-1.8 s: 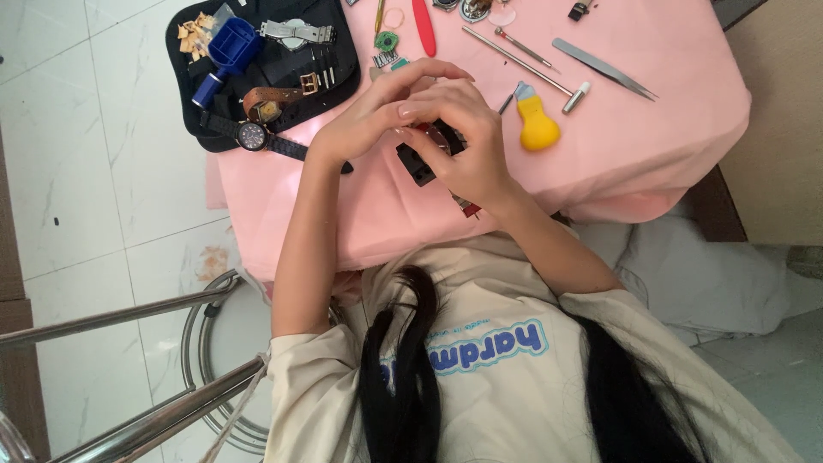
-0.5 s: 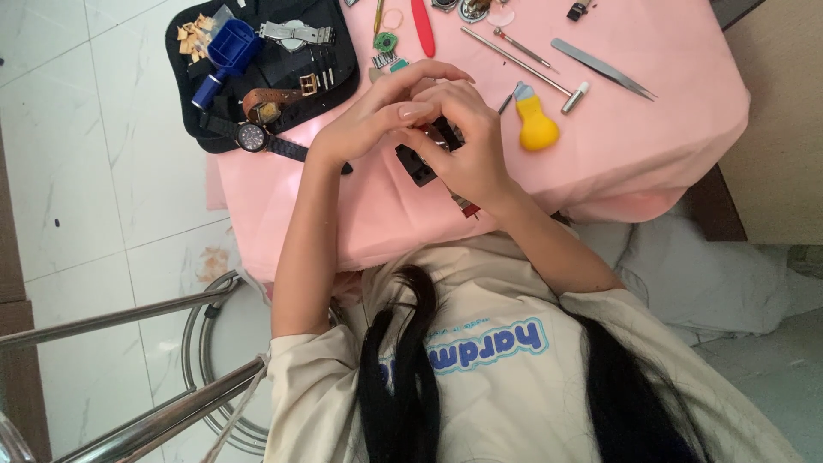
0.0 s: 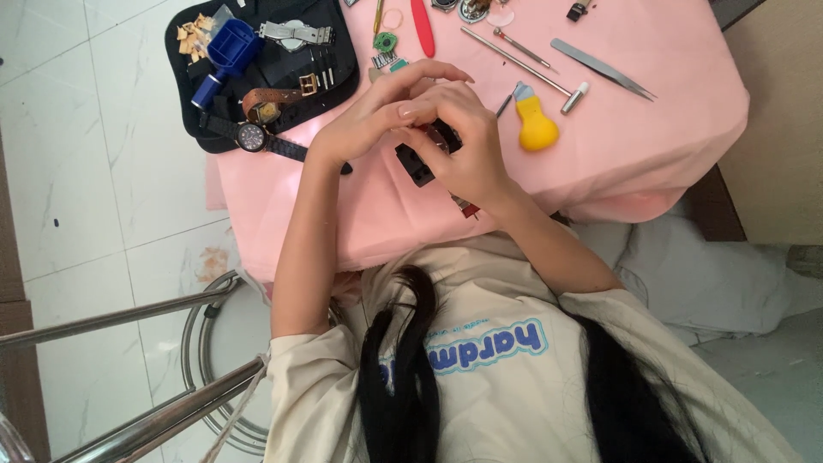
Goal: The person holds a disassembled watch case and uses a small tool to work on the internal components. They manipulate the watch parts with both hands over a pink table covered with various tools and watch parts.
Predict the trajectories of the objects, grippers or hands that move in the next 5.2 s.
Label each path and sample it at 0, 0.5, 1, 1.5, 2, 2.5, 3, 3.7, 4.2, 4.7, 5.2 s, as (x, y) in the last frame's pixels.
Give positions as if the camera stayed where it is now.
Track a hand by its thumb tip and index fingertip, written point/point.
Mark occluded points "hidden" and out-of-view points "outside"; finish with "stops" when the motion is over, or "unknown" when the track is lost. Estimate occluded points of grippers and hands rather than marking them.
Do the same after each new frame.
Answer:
right hand: (406, 121)/(411, 124) (407, 121)/(404, 115) (399, 122)/(408, 117) (398, 125)/(416, 125) (406, 120)/(407, 120) (399, 123)/(401, 111) (399, 124)/(413, 125) (398, 124)/(413, 125) (402, 122)/(405, 117) (405, 121)/(399, 114) (398, 124)/(398, 113)

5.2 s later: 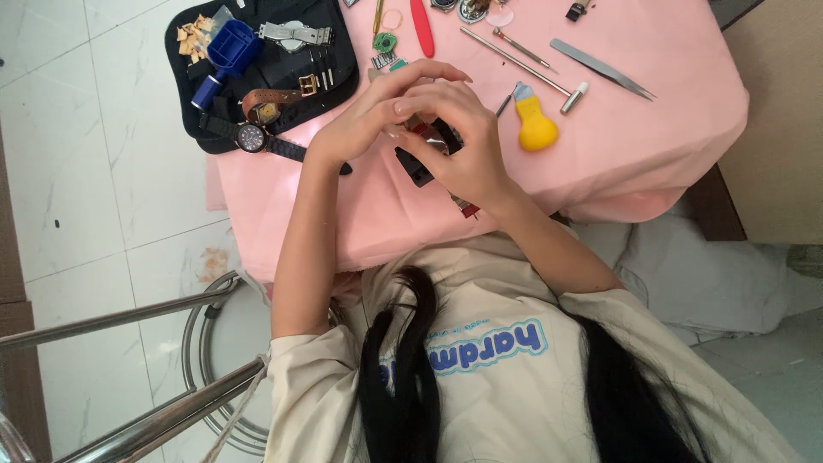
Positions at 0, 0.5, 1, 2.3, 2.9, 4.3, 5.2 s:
right hand: (398, 125)/(398, 113) (395, 126)/(413, 122) (400, 122)/(413, 125) (400, 123)/(406, 120) (403, 121)/(401, 117) (404, 120)/(403, 117) (392, 124)/(407, 121)

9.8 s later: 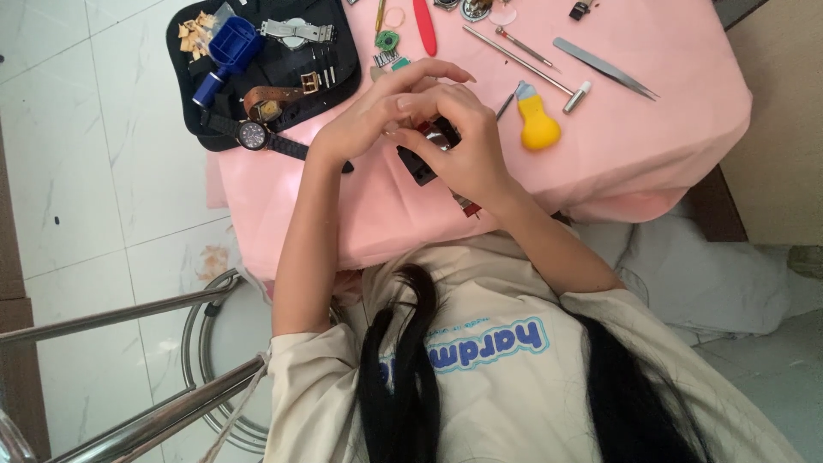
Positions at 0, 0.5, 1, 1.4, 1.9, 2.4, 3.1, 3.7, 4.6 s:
right hand: (395, 125)/(406, 117) (397, 127)/(405, 114) (396, 127)/(405, 119) (398, 126)/(420, 129) (407, 122)/(407, 119) (398, 128)/(410, 120) (409, 120)/(405, 118) (402, 129)/(400, 112) (407, 124)/(398, 110)

